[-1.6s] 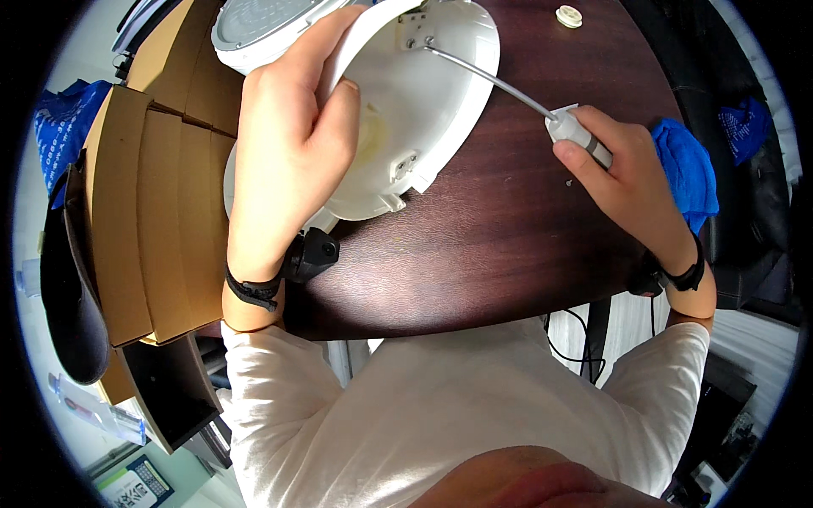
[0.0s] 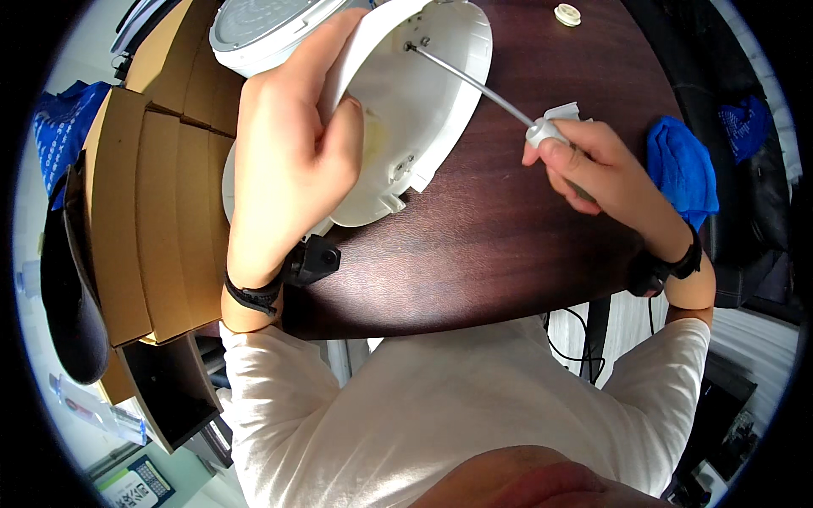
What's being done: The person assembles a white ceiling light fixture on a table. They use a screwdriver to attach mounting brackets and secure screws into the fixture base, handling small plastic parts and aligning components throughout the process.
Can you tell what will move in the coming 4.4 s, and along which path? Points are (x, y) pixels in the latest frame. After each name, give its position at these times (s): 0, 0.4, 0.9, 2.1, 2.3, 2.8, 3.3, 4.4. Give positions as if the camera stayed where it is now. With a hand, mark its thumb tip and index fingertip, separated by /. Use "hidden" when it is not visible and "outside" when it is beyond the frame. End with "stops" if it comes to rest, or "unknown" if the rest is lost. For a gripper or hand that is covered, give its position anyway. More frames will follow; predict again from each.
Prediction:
gray and white screwdriver: (530, 123) (532, 146) (540, 118) (543, 123) (533, 123) (511, 155) (533, 150) (537, 124)
left hand: (355, 99)/(392, 13) (333, 100)/(361, 24) (335, 88)/(370, 13) (339, 92)/(373, 19) (344, 104)/(378, 20) (337, 111)/(364, 32) (331, 96)/(365, 19) (362, 118)/(406, 16)
right hand: (544, 145)/(543, 164) (555, 143)/(527, 203) (548, 144)/(558, 141) (550, 147)/(560, 153) (544, 146)/(559, 164) (537, 144)/(517, 222) (565, 144)/(544, 221) (540, 152)/(555, 160)

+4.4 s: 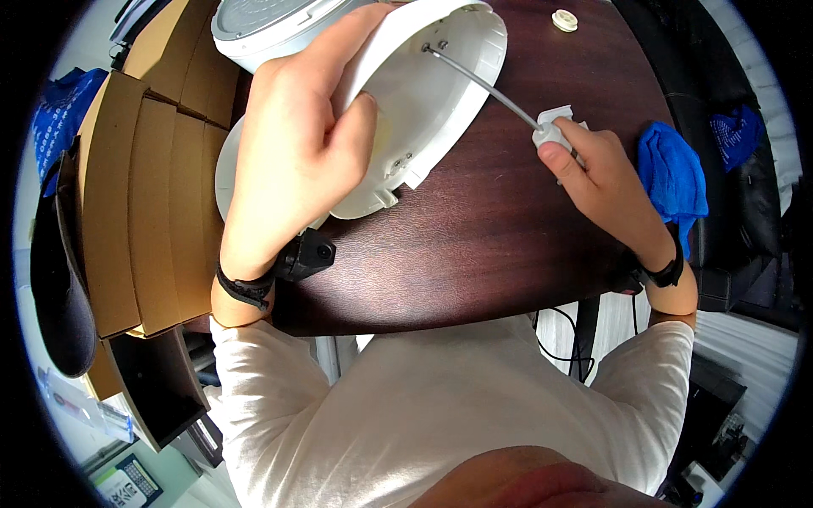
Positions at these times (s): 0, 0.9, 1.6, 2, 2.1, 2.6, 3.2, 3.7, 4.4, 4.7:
gray and white screwdriver: (532, 123) (541, 138) (561, 104) (564, 103) (564, 103) (567, 106) (539, 129) (560, 120) (556, 106) (541, 122)
left hand: (365, 108)/(413, 12) (332, 80)/(375, 8) (334, 78)/(380, 5) (333, 82)/(382, 8) (334, 84)/(385, 9) (343, 92)/(394, 10) (344, 113)/(384, 16) (340, 89)/(386, 10) (344, 92)/(391, 14) (363, 104)/(407, 5)
right hand: (535, 150)/(549, 159) (548, 160)/(554, 176) (567, 139)/(587, 111) (572, 139)/(593, 112) (572, 139)/(593, 112) (574, 142)/(598, 115) (563, 126)/(551, 189) (568, 155)/(581, 153) (564, 132)/(578, 132) (561, 128)/(561, 175)

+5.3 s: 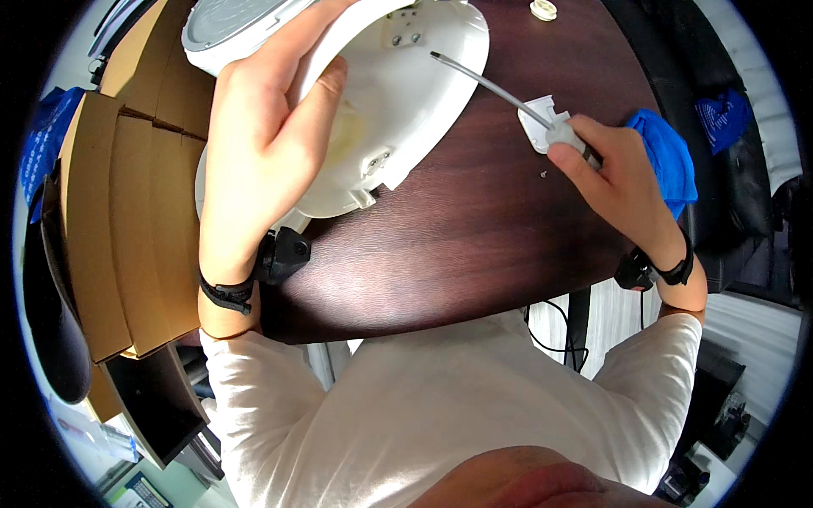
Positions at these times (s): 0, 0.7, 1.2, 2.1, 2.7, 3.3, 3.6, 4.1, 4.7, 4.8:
gray and white screwdriver: (540, 119) (544, 93) (554, 81) (525, 106) (546, 88) (546, 90) (548, 94) (522, 119) (540, 95) (534, 90)
left hand: (332, 65)/(350, 11) (333, 67)/(347, 12) (332, 79)/(354, 15) (324, 126)/(373, 20) (314, 102)/(349, 18) (315, 103)/(353, 18) (314, 100)/(354, 17) (328, 120)/(362, 13) (292, 86)/(331, 8) (288, 87)/(328, 8)
right hand: (547, 154)/(561, 150) (551, 131)/(577, 98) (577, 119)/(595, 77) (555, 93)/(542, 166) (557, 123)/(575, 97) (555, 130)/(578, 102) (556, 132)/(578, 109) (545, 106)/(545, 188) (547, 129)/(567, 119) (542, 127)/(564, 113)

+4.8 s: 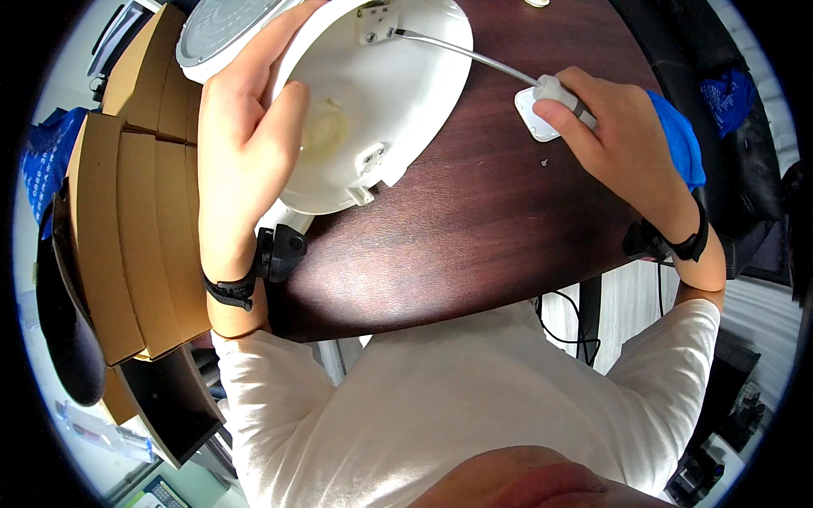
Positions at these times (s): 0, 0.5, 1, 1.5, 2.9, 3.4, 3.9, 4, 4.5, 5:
white round plastic housing: (366, 97) (369, 97) (366, 101) (359, 103) (359, 105) (364, 101) (374, 104) stops
gray and white screwdriver: (523, 76) (522, 78) (523, 78) (501, 109) (498, 89) (507, 84) (521, 53) (518, 53) (522, 70) (535, 81)
left hand: (276, 94)/(308, 14) (277, 94)/(311, 15) (281, 106)/(309, 18) (289, 106)/(310, 19) (294, 108)/(311, 19) (289, 105)/(314, 20) (289, 127)/(330, 14) (296, 135)/(337, 14) (301, 126)/(344, 25) (301, 115)/(336, 18)
right hand: (533, 113)/(557, 98) (531, 113)/(555, 96) (535, 95)/(568, 122) (519, 91)/(522, 178) (510, 100)/(526, 137) (515, 113)/(534, 110) (536, 83)/(544, 66) (537, 83)/(542, 65) (539, 94)/(544, 92) (551, 115)/(566, 86)

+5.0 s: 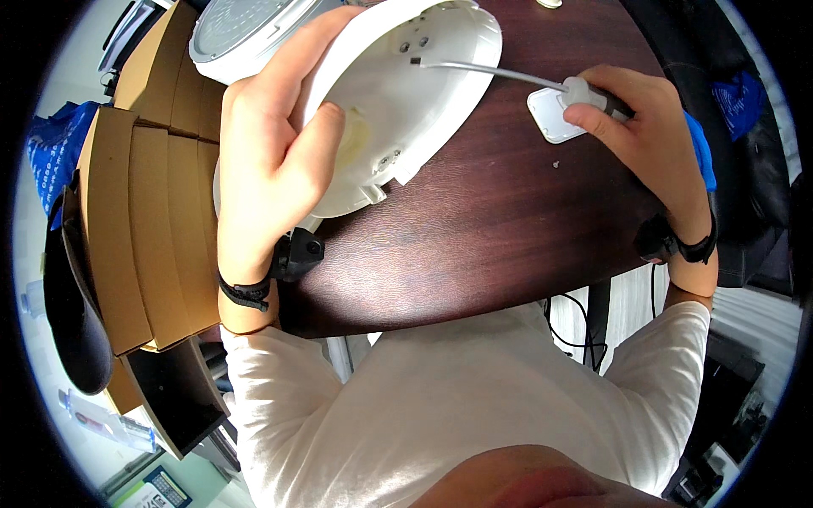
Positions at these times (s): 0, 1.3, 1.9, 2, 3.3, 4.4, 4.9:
white round plastic housing: (387, 108) (378, 105) (397, 99) (399, 100) (404, 115) (381, 118) (386, 115)
gray and white screwdriver: (546, 83) (511, 97) (549, 167) (547, 171) (515, 187) (518, 174) (518, 168)
left hand: (313, 113)/(348, 18) (306, 114)/(339, 18) (310, 45)/(318, 14) (315, 45)/(323, 15) (353, 44)/(369, 0) (334, 44)/(353, 9) (333, 42)/(355, 7)
right hand: (562, 117)/(577, 88) (517, 118)/(541, 137) (563, 188)/(581, 181) (561, 191)/(579, 182) (524, 208)/(550, 213) (534, 199)/(555, 185) (533, 193)/(553, 180)

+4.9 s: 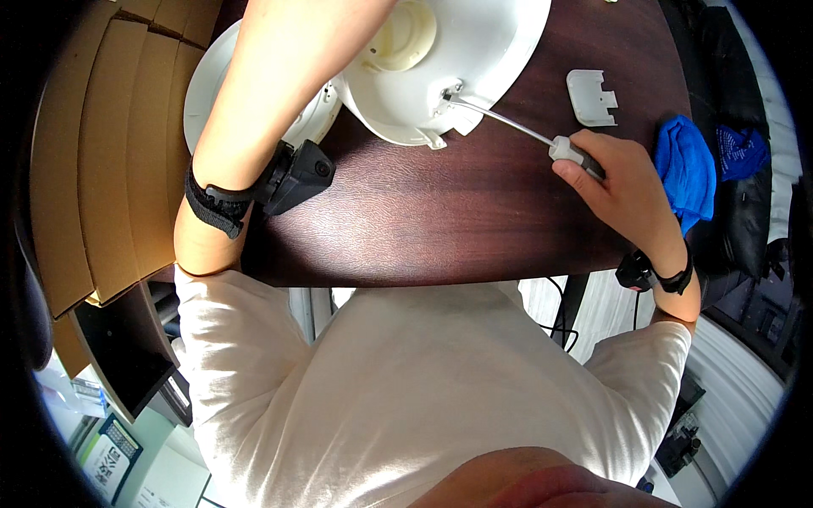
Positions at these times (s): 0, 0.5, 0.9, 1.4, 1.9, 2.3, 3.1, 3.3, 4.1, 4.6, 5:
white round plastic housing: (438, 38) (435, 41) (429, 38) (438, 46) (440, 47) (439, 49) (434, 48) (435, 47) (426, 47) (430, 46) (423, 46)
gray and white screwdriver: (542, 138) (530, 169) (547, 165) (547, 155) (538, 158) (537, 159) (530, 161) (536, 167) (531, 149) (531, 143) (530, 161)
right hand: (555, 167)/(574, 160) (544, 167)/(545, 227) (557, 186)/(562, 212) (553, 187)/(576, 184) (545, 189)/(568, 189) (544, 190)/(567, 192) (545, 164)/(550, 215) (561, 149)/(549, 223) (539, 180)/(562, 180) (542, 158)/(558, 186) (552, 148)/(546, 213)

